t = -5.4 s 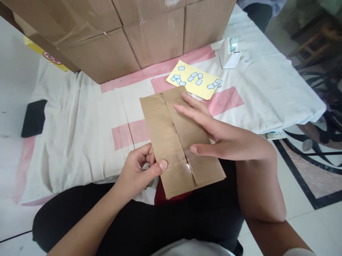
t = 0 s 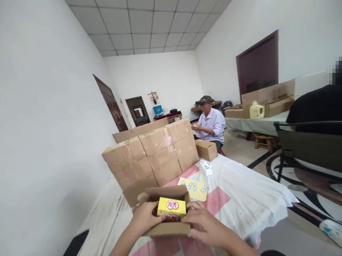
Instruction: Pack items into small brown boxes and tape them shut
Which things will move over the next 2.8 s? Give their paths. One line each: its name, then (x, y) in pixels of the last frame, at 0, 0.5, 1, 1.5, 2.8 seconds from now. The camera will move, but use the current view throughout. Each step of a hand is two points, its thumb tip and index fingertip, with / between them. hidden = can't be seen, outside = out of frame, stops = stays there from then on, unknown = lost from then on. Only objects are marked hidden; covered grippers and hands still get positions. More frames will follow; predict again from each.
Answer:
small brown cardboard box: (165, 215) (161, 241) (156, 247) (163, 251) outside
yellow carton with red logo: (172, 208) (170, 226) (155, 236) (162, 241) hidden
left hand: (166, 219)/(166, 210) (160, 241)/(161, 226) (145, 232)/(149, 225) outside/(147, 232) outside
right hand: (185, 239)/(180, 230) (189, 241)/(193, 251) outside outside outside/(180, 235)

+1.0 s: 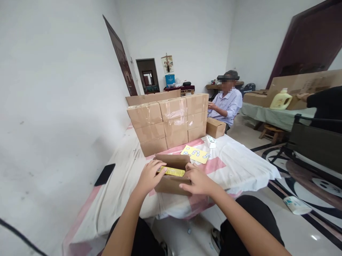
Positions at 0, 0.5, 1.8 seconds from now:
small brown cardboard box: (173, 176) (177, 179) (184, 187)
left hand: (166, 167)/(167, 165) (165, 180)/(165, 169) (163, 187)/(168, 185)
right hand: (181, 186)/(189, 185) (193, 195)/(192, 192) (199, 196)/(192, 172)

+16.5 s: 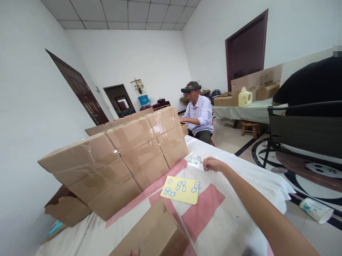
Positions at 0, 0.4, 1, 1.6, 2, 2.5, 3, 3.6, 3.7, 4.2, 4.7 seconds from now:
small brown cardboard box: hidden (148, 252) outside outside outside outside outside outside outside outside outside
strip of clear tape: hidden hidden hidden outside outside outside (132, 249) outside outside outside outside
right hand: (203, 168)/(207, 164) (178, 159)/(186, 156) outside/(153, 251) outside outside outside/(142, 255) (145, 242)/(155, 237) (135, 234)/(132, 229) (136, 235)/(134, 234) (143, 231)/(138, 228) (143, 232)/(138, 227)

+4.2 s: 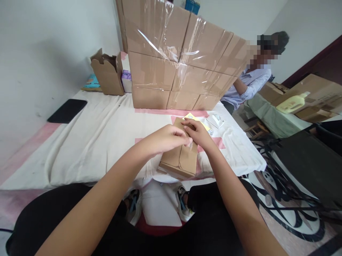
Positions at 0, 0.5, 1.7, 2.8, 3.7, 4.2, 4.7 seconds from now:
small brown cardboard box: (181, 151) (180, 150) (178, 148) (182, 148) (186, 149) (187, 157) (184, 155)
strip of clear tape: (189, 144) (188, 150) (181, 146) (181, 151) hidden hidden hidden
left hand: (188, 141)/(181, 148) (184, 146)/(167, 147) (178, 144)/(166, 146) (176, 137)/(169, 136) (180, 147)/(178, 148) (183, 144)/(178, 152) (187, 142)/(183, 149)
right hand: (185, 127)/(181, 124) (185, 127)/(181, 124) (186, 129)/(188, 121) (193, 144)/(191, 131) (193, 145)/(189, 132) (187, 150)/(182, 131) (184, 148)/(177, 138)

